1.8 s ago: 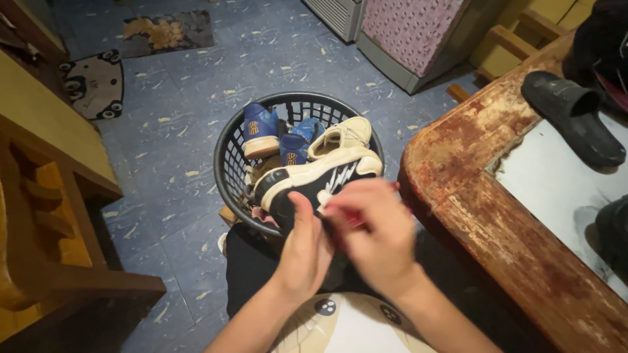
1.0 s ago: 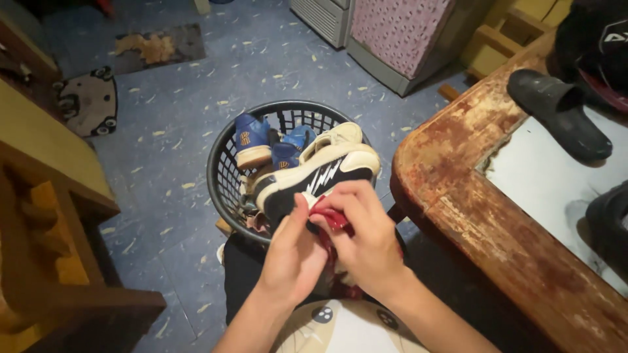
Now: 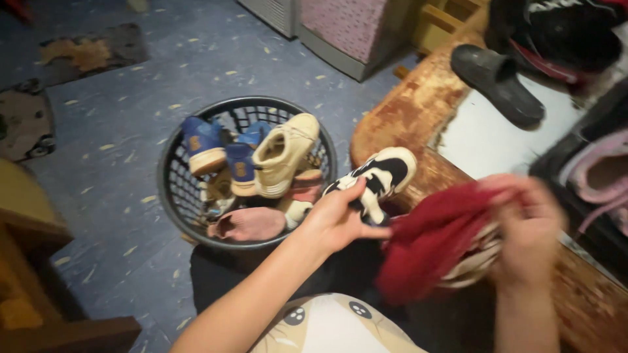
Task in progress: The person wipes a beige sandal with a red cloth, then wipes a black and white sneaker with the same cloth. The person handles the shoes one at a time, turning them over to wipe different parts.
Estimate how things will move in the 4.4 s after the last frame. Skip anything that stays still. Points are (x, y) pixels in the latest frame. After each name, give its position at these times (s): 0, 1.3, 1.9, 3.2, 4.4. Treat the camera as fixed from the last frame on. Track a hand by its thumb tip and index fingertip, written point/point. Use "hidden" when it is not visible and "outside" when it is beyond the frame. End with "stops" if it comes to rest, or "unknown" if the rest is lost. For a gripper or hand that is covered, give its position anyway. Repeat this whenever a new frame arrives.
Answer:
black and white sneaker: (373, 182) (400, 162) (400, 163) (394, 171) (408, 185)
red patterned cloth: (444, 238) (453, 223) (451, 228) (423, 234) (434, 227)
left hand: (359, 180)/(371, 174) (374, 151)/(399, 157) (374, 153)/(398, 158) (378, 162)/(398, 167) (378, 176)/(397, 180)
right hand: (481, 190)/(482, 186) (408, 181)/(411, 176) (406, 188)/(411, 183) (412, 168)/(415, 161) (430, 170)/(441, 174)

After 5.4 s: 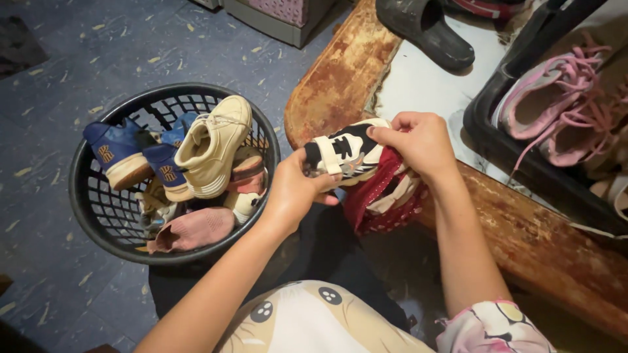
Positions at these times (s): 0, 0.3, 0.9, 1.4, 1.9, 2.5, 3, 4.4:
black and white sneaker: (345, 152) (350, 146) (356, 133) (361, 141) (312, 146) (249, 162) (230, 154) (220, 180)
red patterned cloth: (385, 193) (384, 189) (370, 183) (379, 198) (349, 176) (289, 199) (269, 195) (288, 207)
left hand: (339, 176)/(333, 154) (334, 148)/(342, 150) (341, 148)/(348, 153) (346, 147)/(356, 145) (304, 158)/(311, 153) (229, 165)/(249, 160) (213, 165)/(239, 155) (256, 210)/(258, 200)
right hand: (377, 134)/(392, 144) (384, 124)/(391, 126) (359, 155)/(362, 143) (386, 158)/(402, 152) (347, 127)/(358, 120) (279, 177)/(288, 168) (258, 176)/(263, 171) (297, 145)/(301, 134)

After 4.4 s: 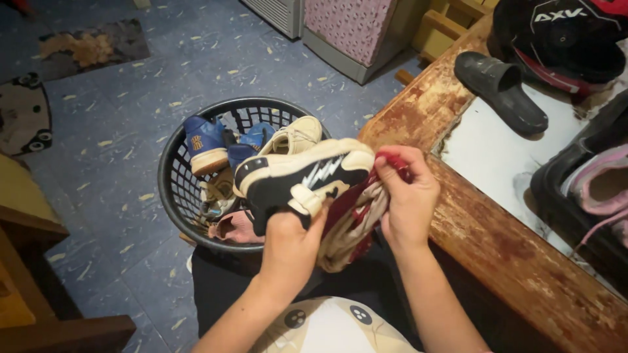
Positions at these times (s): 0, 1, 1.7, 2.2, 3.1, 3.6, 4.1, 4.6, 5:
black and white sneaker: (302, 179) (288, 190) (284, 189) (283, 189) (286, 194) (284, 194) (280, 191) (294, 183) (289, 182)
red patterned cloth: (356, 214) (353, 210) (343, 213) (342, 211) (329, 223) (327, 224) (331, 218) (364, 222) (316, 199)
left hand: (329, 211)/(329, 203) (311, 219)/(313, 209) (309, 216)/(314, 205) (309, 220)/(310, 215) (305, 238)/(303, 234) (304, 236)/(299, 234) (301, 222)/(299, 217) (270, 186)/(284, 183) (272, 186)/(290, 182)
right hand: (375, 162)/(381, 153) (358, 179)/(358, 169) (361, 187)/(350, 173) (349, 184)/(348, 174) (336, 197)/(329, 186) (340, 200)/(333, 189) (342, 190)/(334, 183) (394, 175)/(393, 165) (326, 195)/(315, 174)

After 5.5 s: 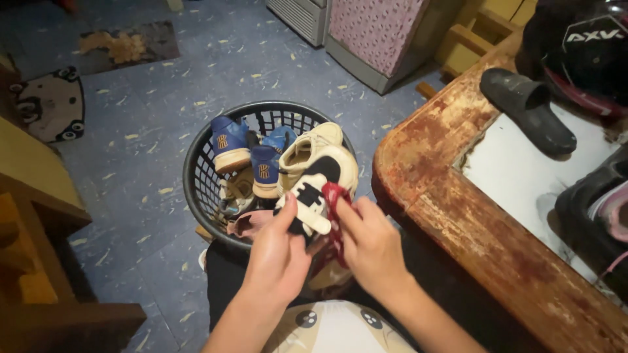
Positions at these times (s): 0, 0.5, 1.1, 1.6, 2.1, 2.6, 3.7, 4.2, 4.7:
black and white sneaker: (317, 191) (319, 200) (318, 197) (309, 197) (322, 175) (290, 169) (277, 170) (287, 186) (283, 179)
red patterned cloth: (335, 226) (346, 217) (349, 198) (346, 220) (357, 248) (368, 213) (324, 203) (319, 212) (314, 229)
left hand: (293, 198)/(313, 192) (291, 201)/(314, 196) (289, 205)/(310, 199) (273, 202)/(303, 188) (288, 199)/(320, 184) (311, 212)/(318, 203) (296, 208)/(303, 201) (272, 190)/(286, 181) (256, 182)/(275, 172)
right hand: (345, 215)/(334, 189) (362, 215)/(348, 189) (359, 198)/(350, 171) (351, 231)/(344, 215) (364, 224)/(357, 195) (371, 232)/(362, 209) (338, 226)/(322, 198) (314, 240)/(319, 203) (306, 238)/(311, 203)

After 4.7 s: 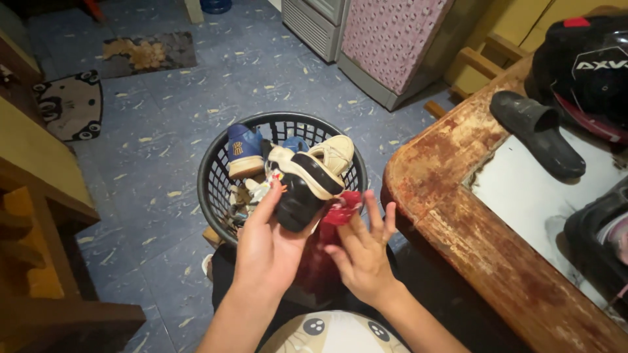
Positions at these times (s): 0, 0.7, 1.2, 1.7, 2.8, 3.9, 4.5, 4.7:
black and white sneaker: (302, 186) (297, 184) (304, 186) (330, 188) (306, 193) (229, 192) (243, 199) (249, 205)
red patterned cloth: (329, 235) (326, 225) (325, 246) (310, 210) (324, 204) (345, 180) (331, 203) (330, 209)
left hand: (277, 188)/(294, 179) (290, 208)/(307, 198) (260, 187)/(293, 179) (296, 200)/(310, 193) (287, 200)/(307, 192) (192, 201)/(212, 189) (213, 206)/(231, 197) (219, 212)/(238, 203)
right hand: (321, 243)/(328, 210) (320, 251)/(327, 218) (350, 237)/(337, 219) (320, 238)/(311, 215) (318, 242)/(320, 201) (386, 166)/(385, 157) (329, 199)/(343, 191) (333, 185)/(326, 183)

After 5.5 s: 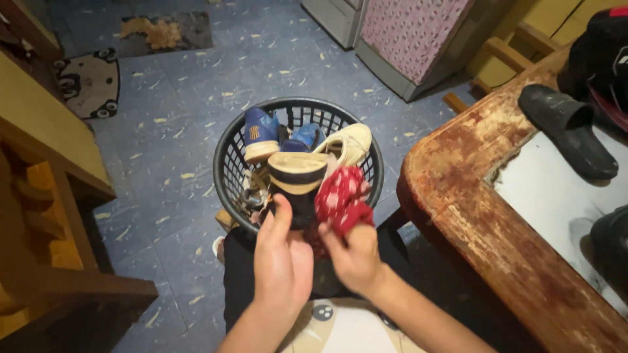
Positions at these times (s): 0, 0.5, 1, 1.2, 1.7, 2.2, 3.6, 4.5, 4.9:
black and white sneaker: (297, 183) (305, 183) (298, 183) (291, 178) (299, 184) (303, 179) (318, 198) (306, 197) (309, 205)
red patterned cloth: (342, 200) (347, 197) (347, 184) (334, 199) (358, 191) (350, 212) (391, 190) (393, 197) (377, 201)
left hand: (276, 199)/(296, 183) (287, 199)/(305, 183) (272, 193)/(287, 176) (270, 190)/(290, 173) (267, 198)/(287, 177) (268, 200)/(291, 178) (343, 228)/(325, 248) (332, 240)/(324, 258) (333, 239)/(328, 248)
right hand: (321, 227)/(318, 223) (332, 218)/(324, 214) (333, 195)/(322, 198) (322, 225)/(315, 212) (338, 212)/(333, 203) (337, 239)/(332, 229) (374, 196)/(375, 183) (370, 228)/(371, 213) (354, 232)/(354, 221)

